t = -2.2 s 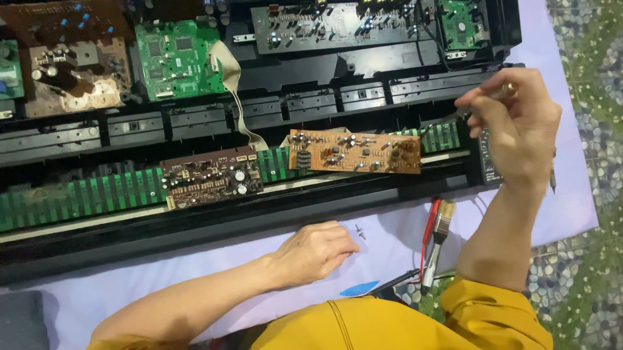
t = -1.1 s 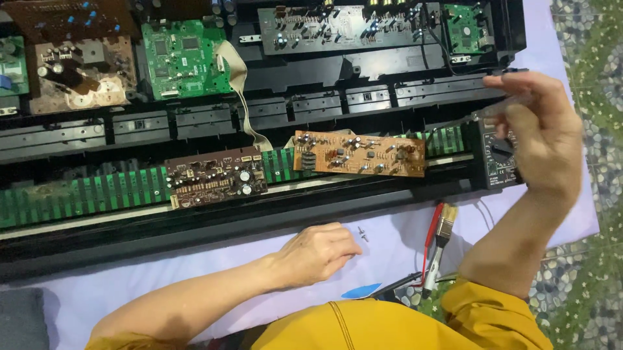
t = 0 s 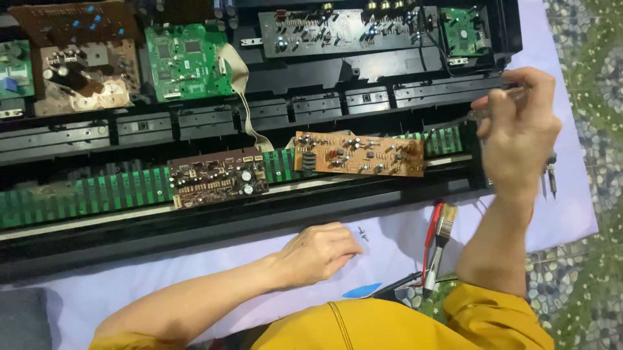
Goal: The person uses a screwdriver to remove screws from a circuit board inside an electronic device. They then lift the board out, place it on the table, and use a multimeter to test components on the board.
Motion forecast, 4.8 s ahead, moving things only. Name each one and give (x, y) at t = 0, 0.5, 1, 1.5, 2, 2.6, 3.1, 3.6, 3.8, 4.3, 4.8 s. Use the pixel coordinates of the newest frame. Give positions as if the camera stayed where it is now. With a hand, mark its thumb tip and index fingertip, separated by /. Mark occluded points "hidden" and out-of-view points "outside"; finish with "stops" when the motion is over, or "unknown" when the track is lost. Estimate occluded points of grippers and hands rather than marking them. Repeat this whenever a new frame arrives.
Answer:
left hand: (353, 255)/(359, 253) (351, 255)/(359, 252) (351, 256)/(359, 254) (351, 255)/(360, 252) (352, 254)/(362, 251) (353, 255)/(360, 253) (352, 255)/(361, 252) (351, 256)/(361, 254) (352, 255)/(362, 254) (370, 261)/(373, 256) (347, 183)/(354, 135)
right hand: (501, 88)/(505, 79) (498, 85)/(511, 92) (492, 107)/(492, 95) (491, 86)/(510, 81) (492, 81)/(510, 84) (495, 88)/(513, 88) (493, 88)/(520, 65) (497, 93)/(511, 73) (505, 90)/(515, 84) (494, 99)/(501, 96) (498, 92)/(506, 93)

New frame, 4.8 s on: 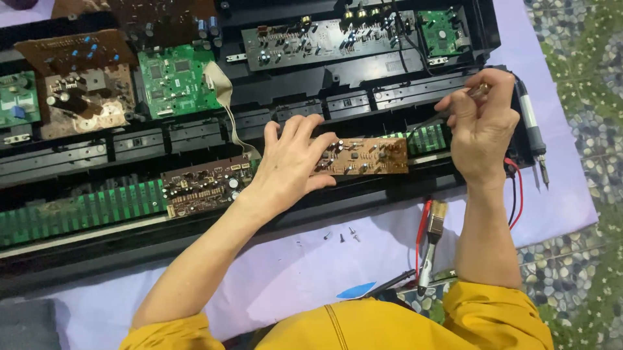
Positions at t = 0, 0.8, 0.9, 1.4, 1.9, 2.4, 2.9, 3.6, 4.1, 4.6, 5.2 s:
clear-handled screwdriver: (448, 112) (451, 111) (452, 111) (475, 121) (436, 157) (433, 153) (423, 158) (427, 134) (418, 160) stops
long orange circuit board: (345, 157) (346, 155) (346, 155) (354, 143) (337, 110) (333, 113) (333, 115) (343, 165) (338, 169) (343, 165) (340, 162)
left hand: (332, 184)/(332, 137) (333, 182)/(313, 150) (332, 182)/(313, 150) (335, 173)/(317, 140) (315, 152)/(292, 121) (311, 154)/(290, 122) (308, 154)/(287, 115) (334, 193)/(310, 141) (267, 184)/(280, 156) (274, 193)/(280, 153) (280, 200)/(281, 149)
right hand: (463, 86)/(470, 87) (471, 85)/(479, 84) (472, 85)/(482, 84) (504, 88)/(507, 81) (377, 166)/(380, 132) (376, 167)/(377, 138) (378, 163)/(378, 134) (426, 140)/(419, 130) (367, 186)/(357, 144) (373, 179)/(364, 144) (369, 175)/(360, 139)

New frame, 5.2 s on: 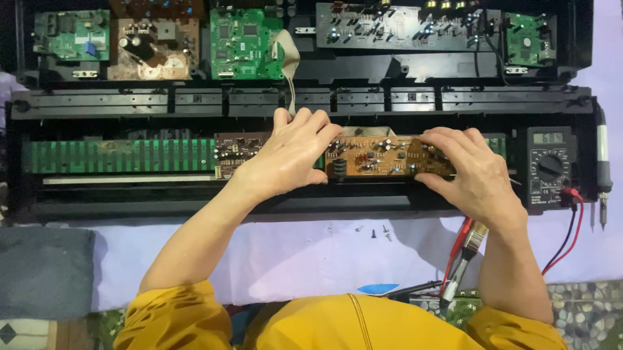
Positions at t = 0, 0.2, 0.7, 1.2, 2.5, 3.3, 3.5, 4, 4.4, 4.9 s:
clear-handled screwdriver: (485, 167) (486, 167) (565, 147) (530, 135) (474, 146) (462, 151) (464, 150) (460, 150) (457, 153) (461, 146)
left hand: (323, 183)/(337, 132) (323, 180)/(336, 136) (324, 183)/(331, 142) (350, 192)/(358, 130) (354, 175)/(356, 137) (353, 174)/(357, 138) (352, 173)/(356, 139) (352, 169)/(358, 137) (351, 171)/(354, 140) (349, 161)/(352, 142)
right hand: (421, 176)/(423, 137) (421, 177)/(424, 136) (595, 139)/(583, 131) (562, 128)/(554, 123) (495, 146)/(498, 139) (477, 149)/(483, 147) (481, 148)/(486, 145) (475, 151)/(478, 146) (470, 156)/(475, 151) (483, 142)/(484, 139)

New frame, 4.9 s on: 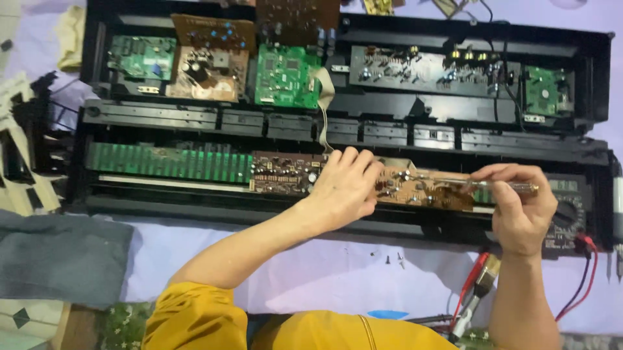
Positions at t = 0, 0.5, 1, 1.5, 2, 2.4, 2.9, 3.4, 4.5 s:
clear-handled screwdriver: (477, 184) (477, 179) (480, 183) (495, 181) stops
small yellow circuit board: (378, 5) (378, 5) (378, 5) (378, 5) (379, 10) (378, 16) (387, 14) (388, 81) (357, 98)
left hand: (370, 187)/(375, 170) (367, 187)/(373, 171) (368, 190)/(372, 173) (391, 196)/(388, 152) outside outside outside (384, 57)/(395, 60) (332, 76)/(341, 81)
right hand: (498, 182)/(499, 180) (500, 173)/(498, 172) (497, 182)/(498, 177) (514, 181)/(513, 176) (506, 182)/(504, 178) (501, 182)/(498, 178) (500, 182)/(500, 180) stops

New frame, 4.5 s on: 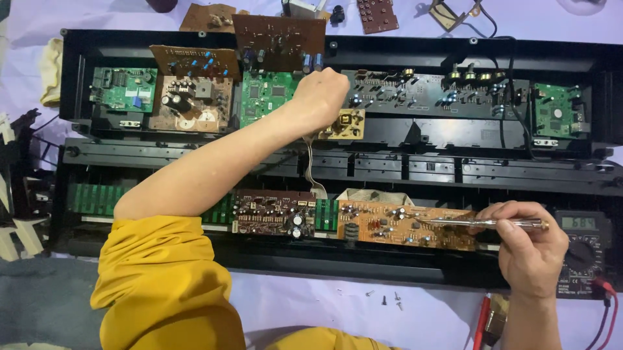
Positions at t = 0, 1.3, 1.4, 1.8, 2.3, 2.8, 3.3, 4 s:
clear-handled screwdriver: (489, 224) (481, 221) (481, 222) (495, 225) (498, 222) (488, 227) (491, 237) (486, 252)
left hand: (317, 101)/(327, 106) outside outside (373, 152)/(374, 139) (374, 255)/(376, 223) (375, 246)/(376, 225) (377, 242)/(372, 225) (377, 242)/(372, 227)
right hand: (503, 221)/(502, 217) (498, 220)/(495, 216) (500, 221)/(496, 216) (517, 222)/(511, 219) (528, 220)/(512, 211) (502, 220)/(502, 219) (500, 233)/(500, 227) (483, 249)/(483, 248)

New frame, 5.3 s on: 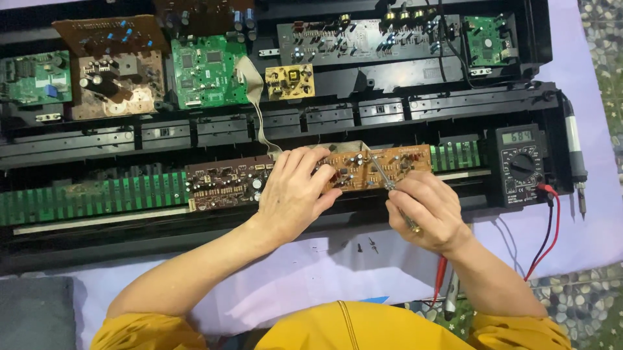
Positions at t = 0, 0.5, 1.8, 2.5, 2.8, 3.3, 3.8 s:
clear-handled screwdriver: (393, 192) (400, 193) (408, 188) (403, 187) (404, 187) (568, 211) (434, 232)
right hand: (387, 197)/(387, 195) (396, 194)/(397, 198) (409, 191)/(408, 188) (405, 190)/(404, 186) (405, 190)/(404, 187) (569, 202)/(552, 195) (444, 235)/(441, 221)

